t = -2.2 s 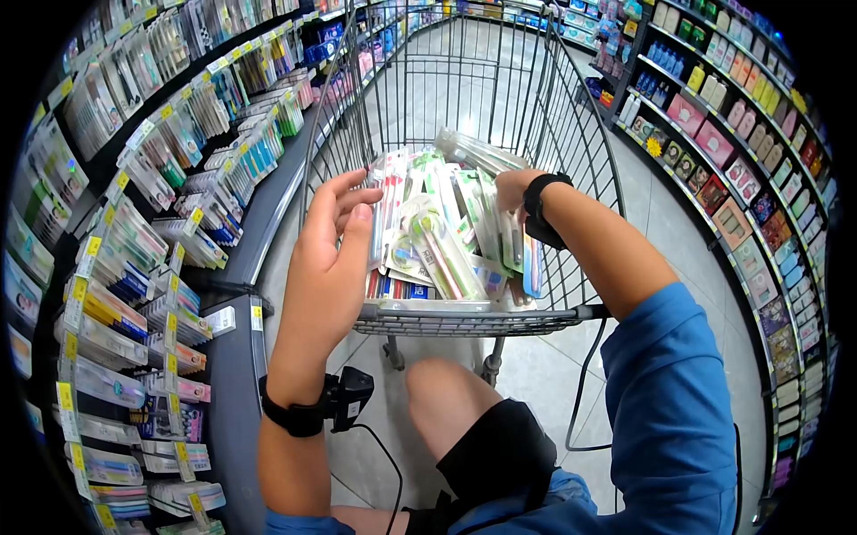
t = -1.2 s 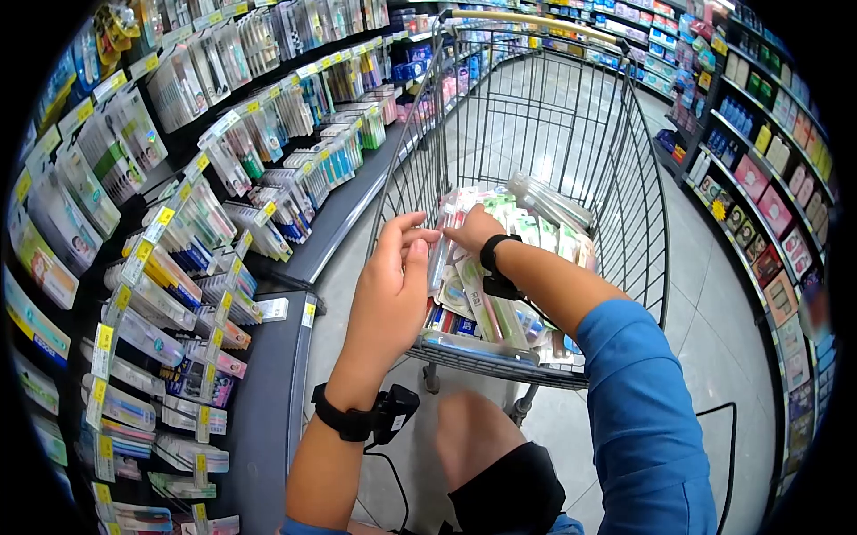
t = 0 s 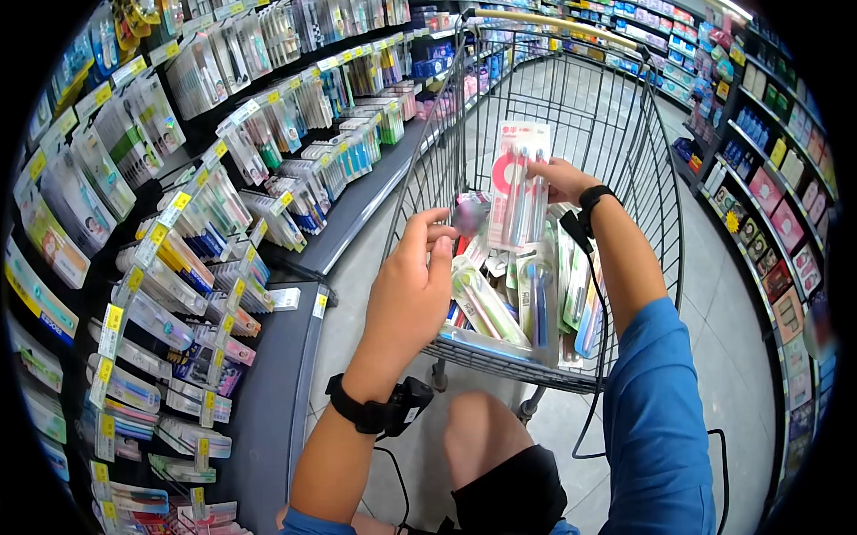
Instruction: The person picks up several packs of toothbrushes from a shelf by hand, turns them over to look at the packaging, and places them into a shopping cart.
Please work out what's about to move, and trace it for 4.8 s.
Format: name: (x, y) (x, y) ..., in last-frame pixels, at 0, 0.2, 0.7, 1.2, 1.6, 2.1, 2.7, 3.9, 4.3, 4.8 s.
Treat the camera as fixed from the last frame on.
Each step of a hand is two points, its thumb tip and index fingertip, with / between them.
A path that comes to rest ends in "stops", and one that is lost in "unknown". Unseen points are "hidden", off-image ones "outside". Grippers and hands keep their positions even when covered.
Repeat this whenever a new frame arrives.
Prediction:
pink and white toothbrush pack: (520, 187) (534, 181) (550, 189) (547, 220) (548, 225) (502, 76) (276, 334) (315, 400) (328, 421) (294, 440)
left hand: (443, 239)/(442, 217) (447, 240)/(441, 218) (441, 250)/(432, 234) (448, 255)/(438, 238) (448, 252)/(432, 230) (463, 215)/(427, 182) (337, 386)/(324, 356) (340, 449)/(334, 430) (379, 458)/(365, 430) (322, 466)/(322, 455)
right hand: (527, 168)/(529, 174) (542, 158)/(542, 170) (563, 159)/(567, 161) (556, 205)/(564, 205) (554, 205)/(558, 206) (512, 57)/(521, 54) (270, 329)/(261, 320) (316, 385)/(301, 367) (321, 392)/(308, 373) (299, 374)/(305, 370)

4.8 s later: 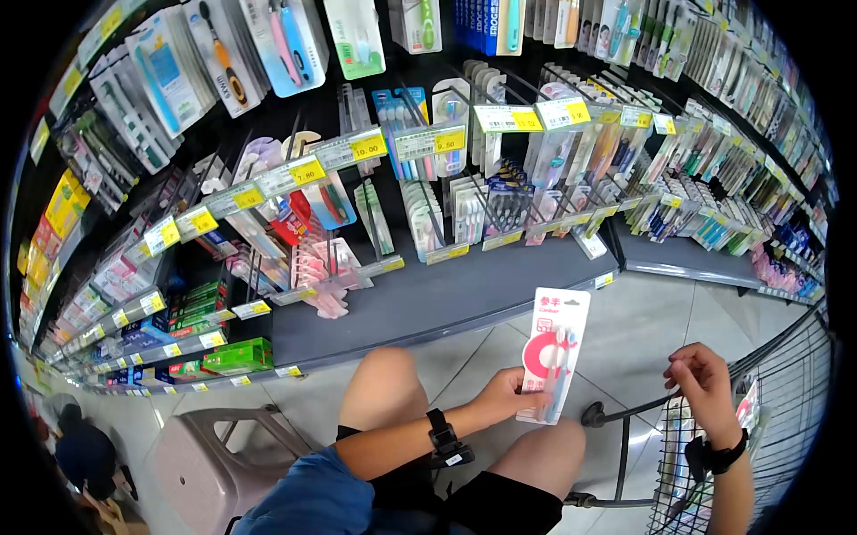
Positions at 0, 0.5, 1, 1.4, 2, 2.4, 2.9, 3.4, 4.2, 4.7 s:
pink and white toothbrush pack: (553, 356) (531, 323) (517, 307) (517, 303) (523, 301) (501, 297) (495, 298) (481, 294) (403, 313) (358, 310)
wire shopping cart: (743, 428) (724, 443) (732, 437) (727, 424) (725, 399) (706, 374) (681, 349) stops
left hand: (548, 396)/(551, 388) (531, 348)/(537, 347) (520, 333)/(526, 329) (523, 322)/(526, 321) (529, 316)/(530, 315) (510, 312)/(510, 310) (507, 311)/(508, 306) (493, 313)/(498, 308) (374, 297)/(383, 293) (324, 295)/(330, 284)
right hand: (676, 363)/(675, 363) (749, 307)/(741, 314) (753, 317)/(745, 333) (756, 321)/(747, 338) (746, 317)/(740, 343) (713, 272)/(716, 287) (514, 262)/(519, 277) (494, 289)/(499, 281) (409, 306)/(411, 304) (359, 294)/(363, 295)

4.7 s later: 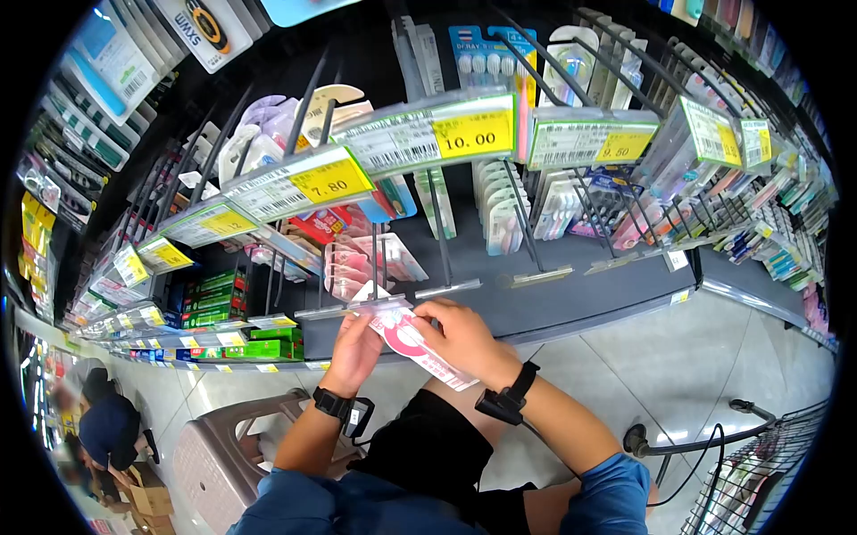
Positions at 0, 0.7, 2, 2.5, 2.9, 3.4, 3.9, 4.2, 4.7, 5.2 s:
pink and white toothbrush pack: (412, 337) (403, 344) (400, 322) (391, 301) (387, 274) (395, 246) (394, 234) hidden hidden hidden
left hand: (367, 312)/(376, 295) (359, 303)/(372, 288) (376, 303)/(378, 288) (375, 287)/(376, 278) (377, 264)/(372, 253) (385, 250)/(371, 236) (395, 233)/(378, 217) (385, 230)/(352, 217) (395, 220)/(363, 208) (401, 206)/(370, 192)
right hand: (417, 321)/(420, 319) (403, 336)/(404, 328) (417, 322)/(421, 316) (417, 314)/(421, 304) (401, 298)/(401, 278) (399, 277)/(394, 251) (395, 245)/(401, 220) (396, 255)/(399, 228) (399, 247)/(398, 216) (401, 223)/(398, 195)

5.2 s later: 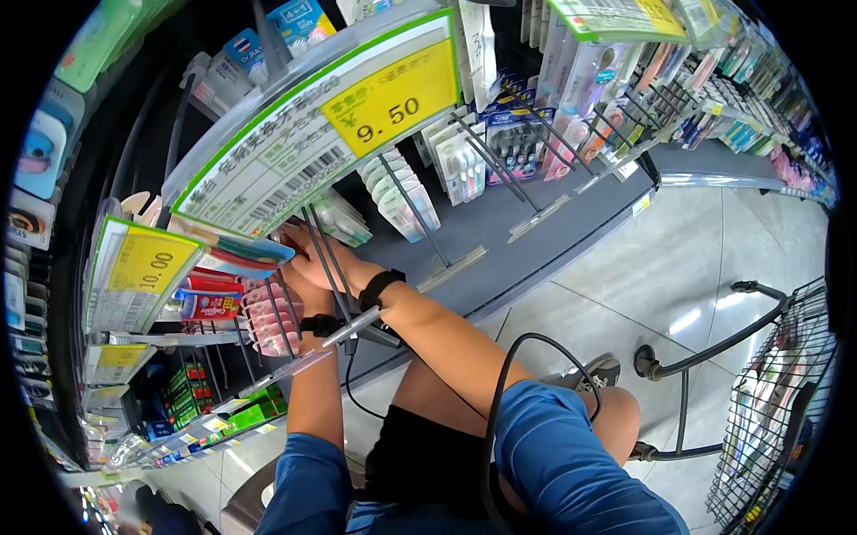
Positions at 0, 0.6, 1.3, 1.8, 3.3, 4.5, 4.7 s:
pink and white toothbrush pack: hidden hidden hidden hidden hidden (785, 397) (814, 377)
wire shopping cart: (774, 401) (774, 401) (774, 401) (774, 401) hidden (795, 396) (795, 396)
left hand: (291, 240)/(260, 238) (289, 233)/(262, 228) (300, 237)/(276, 234) (424, 283)/(426, 271) unknown
right hand: (297, 259)/(286, 230) (301, 263)/(296, 236) (379, 326)/(375, 303) (583, 351)/(574, 340) unknown

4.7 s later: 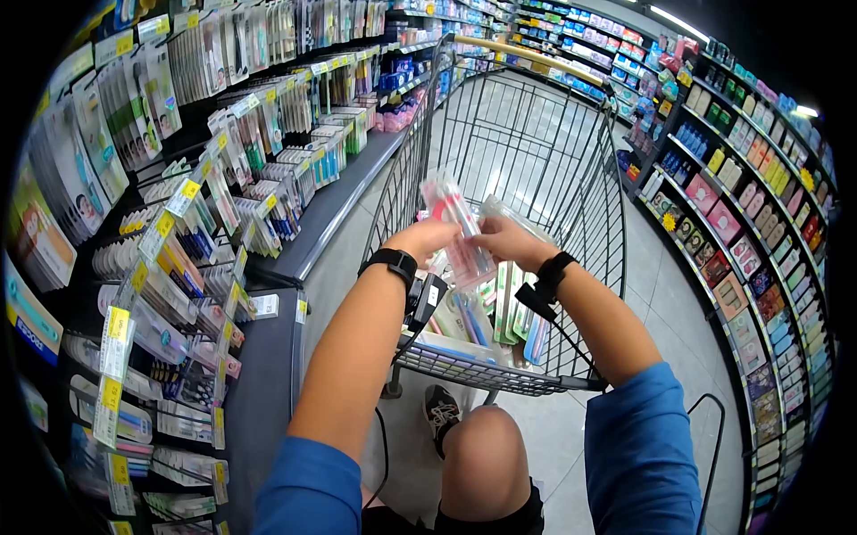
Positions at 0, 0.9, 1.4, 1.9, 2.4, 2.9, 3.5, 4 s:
pink and white toothbrush pack: (458, 230) (466, 178) (445, 196) (445, 169) (480, 191) (501, 189) (484, 150) (483, 140)
left hand: (464, 225)/(448, 230) (456, 190)/(458, 183) (426, 182)/(441, 193) (427, 157)/(471, 190) (469, 177)/(504, 216) (500, 171)/(518, 202) (465, 159)/(475, 162) (463, 157)/(463, 153)
right hand: (466, 240)/(470, 235) (476, 203)/(472, 202) (453, 221)/(456, 220) (440, 235)/(466, 158) (480, 244)/(487, 184) (508, 219)/(508, 172) (500, 170)/(486, 163) (519, 163)/(515, 150)

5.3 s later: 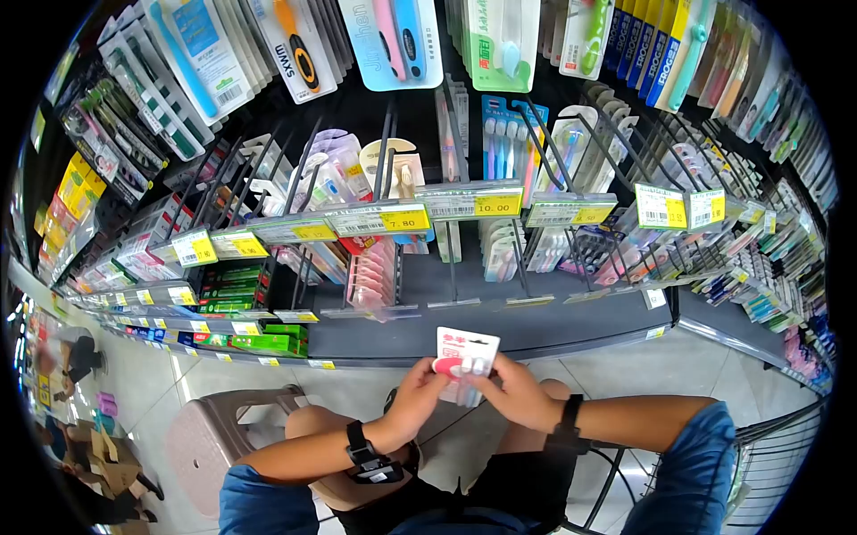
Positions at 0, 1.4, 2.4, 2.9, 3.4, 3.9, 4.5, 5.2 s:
pink and white toothbrush pack: (463, 365) (404, 317) (399, 276) (412, 254) hidden hidden hidden hidden
left hand: (448, 371)/(452, 365) (414, 331)/(406, 320) (412, 290)/(396, 278) (413, 259)/(401, 245) (418, 260)/(407, 243) (474, 285)/(479, 285) (712, 447)/(737, 408) (721, 511)/(727, 497)
right hand: (472, 380)/(470, 358) (421, 331)/(422, 302) (408, 284)/(416, 264) (414, 245)/(415, 228) (417, 237)/(422, 218) (478, 289)/(473, 285) (749, 408)/(756, 407) unknown

